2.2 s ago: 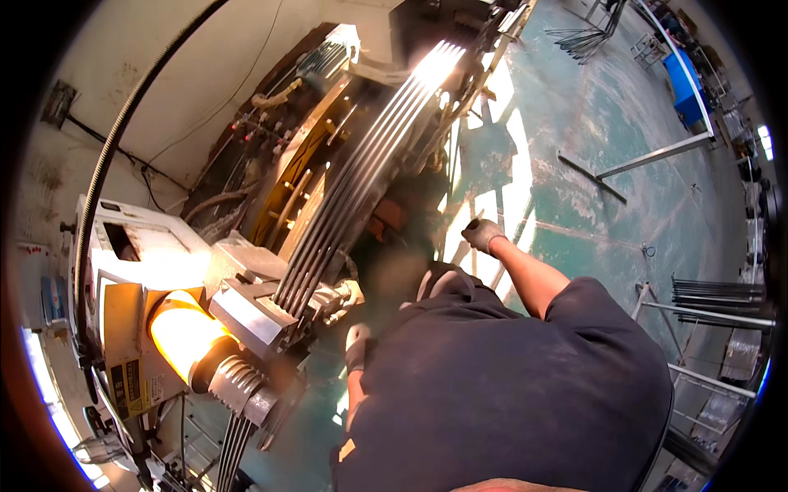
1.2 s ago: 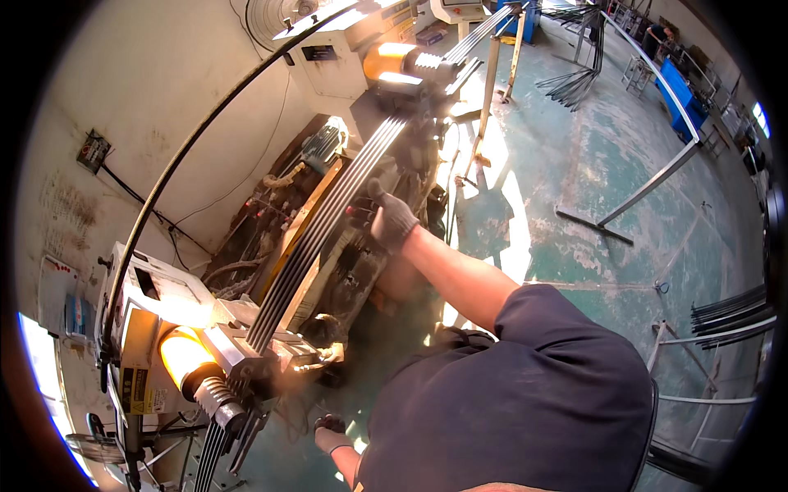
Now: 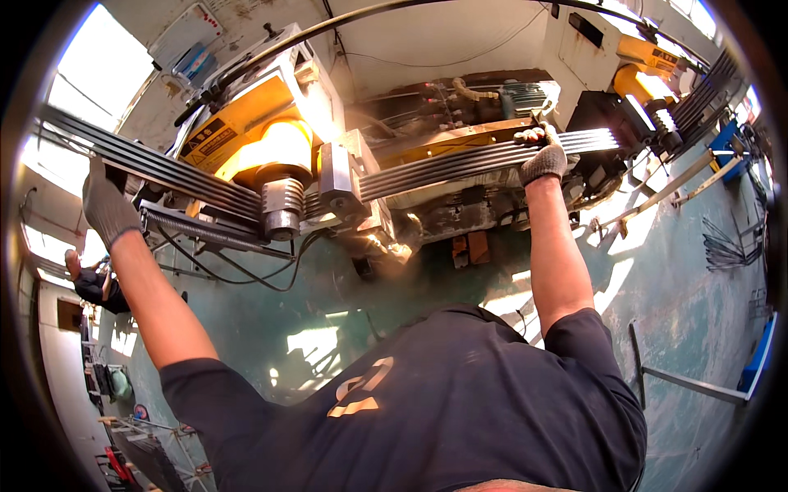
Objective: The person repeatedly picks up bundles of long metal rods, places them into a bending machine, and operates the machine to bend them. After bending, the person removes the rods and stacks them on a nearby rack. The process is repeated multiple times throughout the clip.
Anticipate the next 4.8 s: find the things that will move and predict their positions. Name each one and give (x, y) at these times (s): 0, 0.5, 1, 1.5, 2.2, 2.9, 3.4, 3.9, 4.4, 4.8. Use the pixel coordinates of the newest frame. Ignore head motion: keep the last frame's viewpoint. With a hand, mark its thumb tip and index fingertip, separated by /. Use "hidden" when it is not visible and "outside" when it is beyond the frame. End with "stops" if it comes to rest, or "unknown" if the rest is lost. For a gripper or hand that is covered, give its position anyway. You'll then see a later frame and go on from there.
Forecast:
bundle of long dark metal rods: (492, 157) (508, 155) (523, 150) (531, 149) (527, 154) (510, 163) (519, 164) (558, 208) (640, 443) (666, 488)
left hand: (97, 155)/(113, 148) (139, 45)/(145, 43) (127, 68)/(131, 62) (129, 66)/(131, 59) (126, 91)/(129, 87) (130, 112)/(128, 108) (118, 132)/(123, 129) (145, 171)/(141, 167) (439, 241)/(433, 227) (536, 315)/(535, 307)
right hand: (548, 121)/(546, 129) (550, 123)/(549, 133) (542, 123)/(535, 122) (542, 123)/(538, 130) (573, 127)/(571, 131) (572, 134)/(566, 136) (566, 136)/(561, 134) (608, 190)/(600, 189) (677, 420)/(671, 415) unknown

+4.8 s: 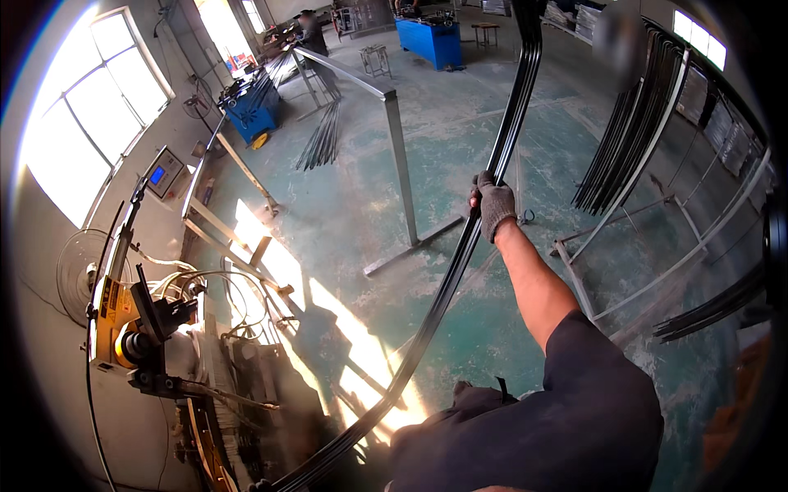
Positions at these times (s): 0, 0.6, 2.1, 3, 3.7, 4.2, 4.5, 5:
bundle of long dark metal rods: (465, 252) (533, 71) (538, 30) (408, 15) (336, 39) (327, 60) (321, 59) (328, 55)
left hand: (258, 481)/(255, 479) (317, 196)/(324, 198) (469, 97)/(469, 96) (393, 99)/(394, 98) (358, 97)/(358, 98) (353, 87)/(353, 91) (355, 83)/(356, 86) (368, 78)/(369, 83)
right hand: (489, 171)/(483, 183) (571, 97)/(566, 102) (566, 21)/(568, 28) (406, 7)/(410, 10) (327, 41)/(330, 43) (327, 73)/(330, 73) (323, 71)/(328, 68) (362, 94)/(359, 96)

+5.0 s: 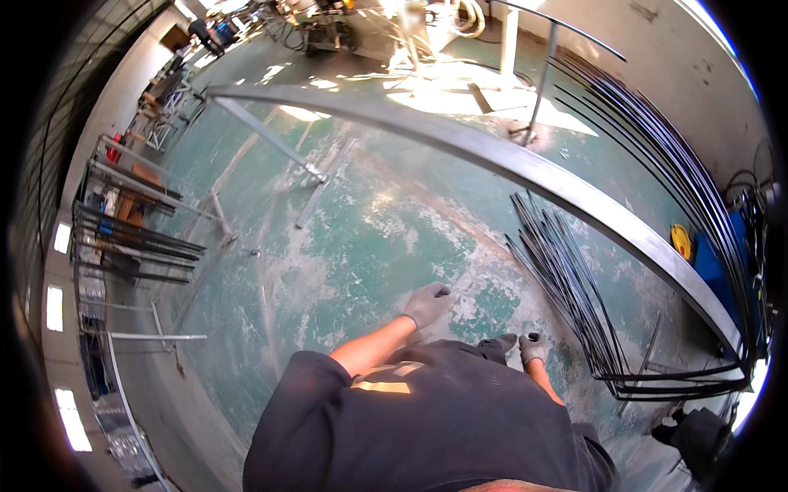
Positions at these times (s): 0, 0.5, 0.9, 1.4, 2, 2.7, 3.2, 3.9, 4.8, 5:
left hand: (449, 299)/(447, 294) (333, 291)/(335, 290) (261, 254)/(263, 253) (228, 203)/(230, 205) (209, 175)/(212, 178) (191, 85)/(192, 84) (186, 75)/(187, 74) (184, 90)/(186, 91) (174, 82)/(175, 82) (172, 80)/(173, 80)
right hand: (525, 338)/(534, 335) (477, 303)/(480, 306) (370, 204)/(377, 207) (305, 163)/(311, 165) (263, 135)/(270, 137) (216, 94)/(217, 97) (189, 93)/(189, 94) (206, 82)/(206, 83) (175, 74)/(178, 71) (175, 77)/(179, 71)

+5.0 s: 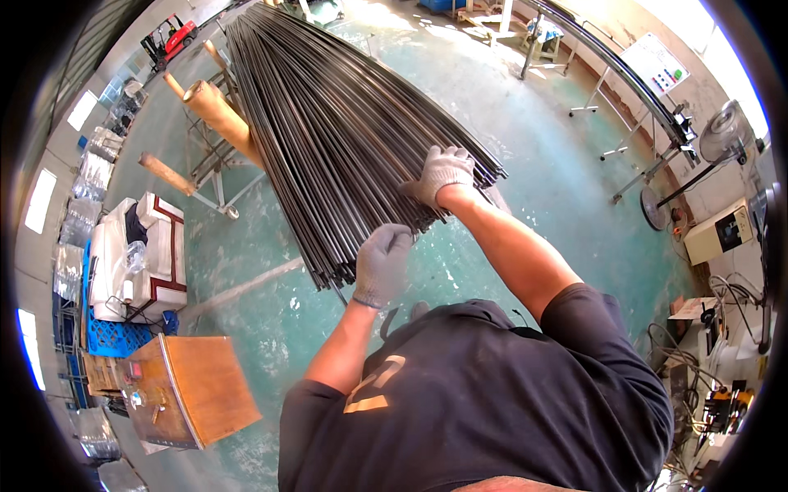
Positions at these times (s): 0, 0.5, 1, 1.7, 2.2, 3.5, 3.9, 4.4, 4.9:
bundle of long dark metal rods: hidden hidden hidden (318, 74) (321, 77) (304, 62) (315, 68) (358, 113) (447, 199)
left hand: (405, 237)/(407, 235) (388, 214)/(390, 213) (386, 219)/(388, 217) (386, 215)/(388, 217) (387, 215)/(388, 215) (386, 215)/(387, 214) (409, 232)/(412, 233) (468, 202)/(484, 210) (530, 266)/(529, 282)
right hand: (410, 187)/(444, 154) (403, 188)/(423, 159) (411, 178)/(416, 167) (402, 162)/(410, 166) (405, 144)/(394, 155) (376, 169)/(384, 175) (427, 181)/(450, 188) (571, 375)/(579, 371) (613, 446)/(614, 442)

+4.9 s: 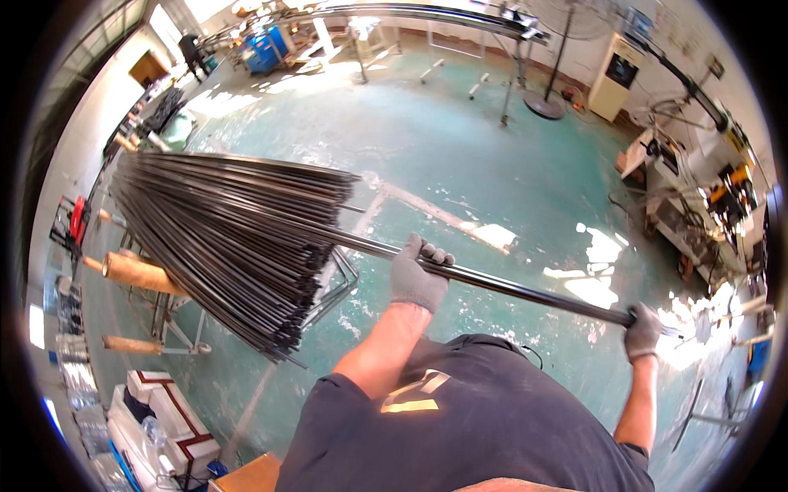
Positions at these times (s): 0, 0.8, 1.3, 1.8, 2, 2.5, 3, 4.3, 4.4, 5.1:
bundle of long dark metal rods: (314, 230) (563, 273) (683, 248) (739, 230) (744, 221) (737, 191) (747, 199) (755, 213) stops
left hand: (414, 233)/(421, 246) (528, 256)/(533, 265) (611, 221)/(613, 229) (696, 191)/(698, 199) (712, 188)/(714, 194) (695, 140)/(696, 141) (699, 144)/(700, 146) (715, 164)/(713, 165) stops
right hand: (635, 317)/(634, 314) (652, 310)/(658, 315) (725, 286)/(728, 289) (729, 275)/(729, 267) (730, 250)/(729, 250) (746, 231)/(744, 231) (756, 231)/(754, 229) (748, 225)/(747, 228) (751, 226)/(750, 229) (748, 220)/(747, 222)

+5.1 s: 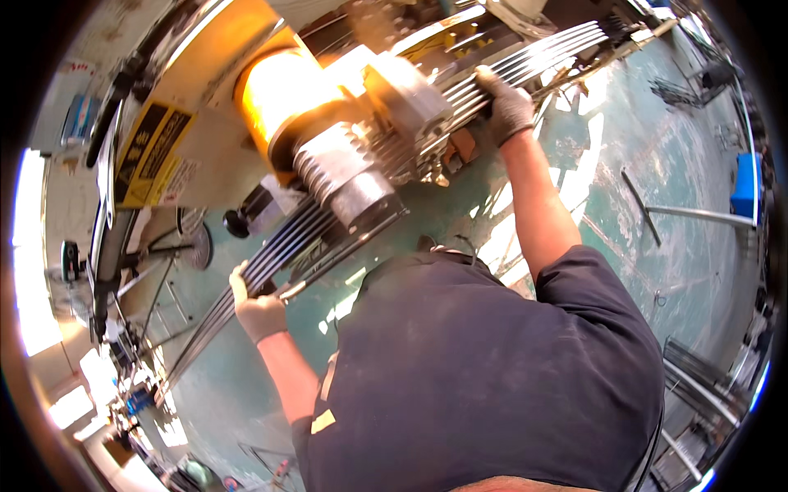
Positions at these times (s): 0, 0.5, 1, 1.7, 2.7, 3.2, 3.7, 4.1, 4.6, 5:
bundle of long dark metal rods: (462, 98) (496, 80) (485, 88) (536, 60) stops
left hand: (239, 275)/(250, 262) (220, 295)/(227, 281) (245, 272)/(265, 263) (244, 294)/(269, 273) (208, 358)/(206, 349) (273, 338)/(274, 343) (327, 281)/(329, 282) (509, 241)/(506, 241) (652, 162)/(646, 163) (693, 101)/(690, 99)
right hand: (483, 71)/(483, 73) (536, 54)/(535, 42) (499, 64)/(495, 71) (520, 49)/(520, 55) (490, 214)/(488, 220) (455, 274)/(453, 281) (517, 283)/(514, 285) (597, 236)/(591, 237) (627, 265)/(622, 266) (672, 169)/(668, 171)

